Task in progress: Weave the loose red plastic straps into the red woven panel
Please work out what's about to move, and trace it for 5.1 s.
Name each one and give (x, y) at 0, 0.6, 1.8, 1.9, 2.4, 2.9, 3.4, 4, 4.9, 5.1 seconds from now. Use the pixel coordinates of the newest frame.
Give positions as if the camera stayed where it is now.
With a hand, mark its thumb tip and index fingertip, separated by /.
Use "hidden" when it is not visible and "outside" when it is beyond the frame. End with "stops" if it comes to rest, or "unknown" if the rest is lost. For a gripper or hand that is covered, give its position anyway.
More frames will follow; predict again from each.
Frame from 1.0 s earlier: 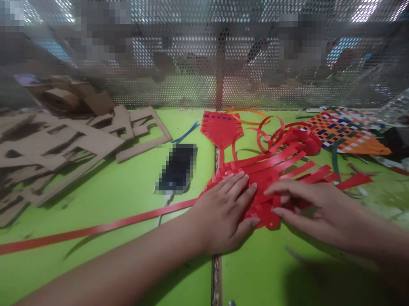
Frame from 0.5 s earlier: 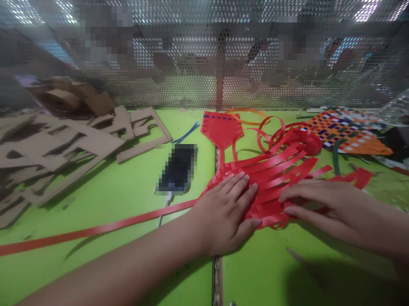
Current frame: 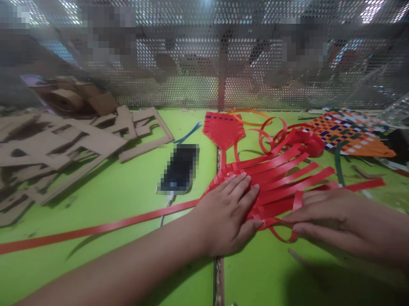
red plastic weaving strap: (295, 219) (301, 238) (294, 258) (294, 258) (294, 253) (295, 252) (293, 249) (289, 243) (290, 240) (288, 239)
right hand: (297, 231)/(281, 231) (305, 255)/(304, 256) (292, 245)/(275, 236) (295, 247)/(276, 239) (300, 252)/(276, 229) (304, 251)/(284, 226) (300, 247)/(285, 219) (292, 250)/(279, 219) (290, 241)/(279, 218) (286, 234)/(284, 217)

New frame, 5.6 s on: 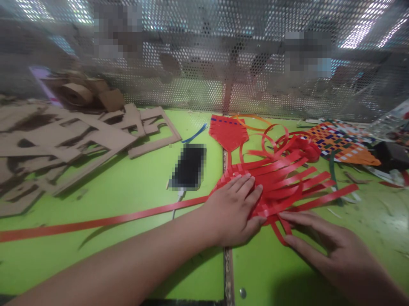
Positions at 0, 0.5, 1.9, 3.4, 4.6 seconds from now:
red plastic weaving strap: (286, 234) (284, 234) (279, 231) (275, 223) (273, 225)
right hand: (284, 234)/(279, 217) (287, 235)/(275, 220) (282, 237)/(270, 218) (284, 228)/(272, 217) (289, 235)/(270, 230)

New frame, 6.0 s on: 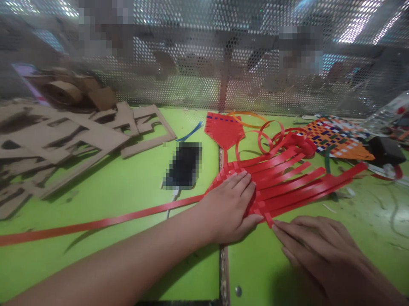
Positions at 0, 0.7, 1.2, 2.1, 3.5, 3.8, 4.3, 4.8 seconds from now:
red plastic weaving strap: (269, 221) (269, 220) (235, 151) (235, 148) (266, 214) stops
right hand: (294, 251)/(272, 234) (262, 174)/(252, 174) (231, 154)/(231, 154) (234, 150)/(233, 150) (286, 225)/(270, 219) (282, 230)/(268, 223) (281, 227)/(273, 228) (283, 233)/(272, 232)

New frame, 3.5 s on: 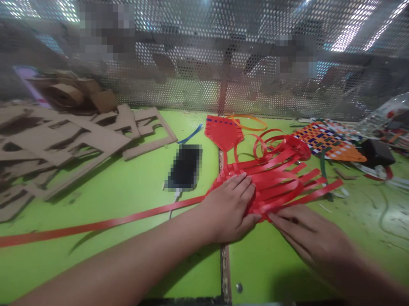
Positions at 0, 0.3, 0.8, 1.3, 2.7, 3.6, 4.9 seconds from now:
right hand: (284, 224)/(269, 219) (280, 229)/(267, 222) (280, 226)/(272, 227) (281, 232)/(271, 232) (290, 244)/(267, 229) (294, 250)/(267, 229) (275, 221)/(273, 229)

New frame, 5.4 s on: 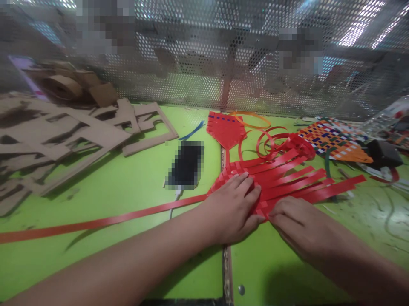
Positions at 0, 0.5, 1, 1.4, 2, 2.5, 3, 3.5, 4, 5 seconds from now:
right hand: (277, 221)/(275, 229) (288, 233)/(268, 224) (283, 228)/(265, 218) (284, 231)/(267, 223) (270, 215)/(276, 219) (269, 216)/(275, 220) (270, 213)/(275, 217) (271, 216)/(277, 219) (278, 225)/(263, 217) (283, 223)/(266, 221)

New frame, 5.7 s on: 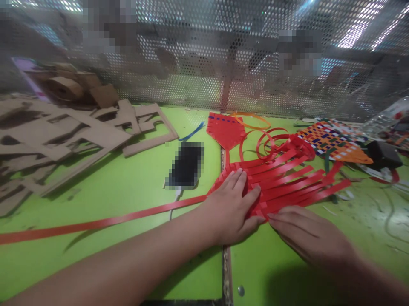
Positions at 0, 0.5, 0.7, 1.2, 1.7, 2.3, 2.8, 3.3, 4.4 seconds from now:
left hand: (265, 222)/(258, 188) (265, 221)/(258, 188) (267, 222)/(259, 187) (268, 222)/(258, 186) (266, 222)/(253, 183) (267, 222)/(254, 185) (265, 221)/(258, 193) (265, 221)/(258, 196) (266, 222)/(253, 183)
right hand: (287, 228)/(268, 226) (279, 219)/(272, 218) (271, 208)/(267, 193) (262, 207)/(254, 188) (271, 220)/(255, 184) (270, 218)/(254, 187) (271, 220)/(255, 190) (265, 215)/(252, 189) (266, 215)/(254, 195)

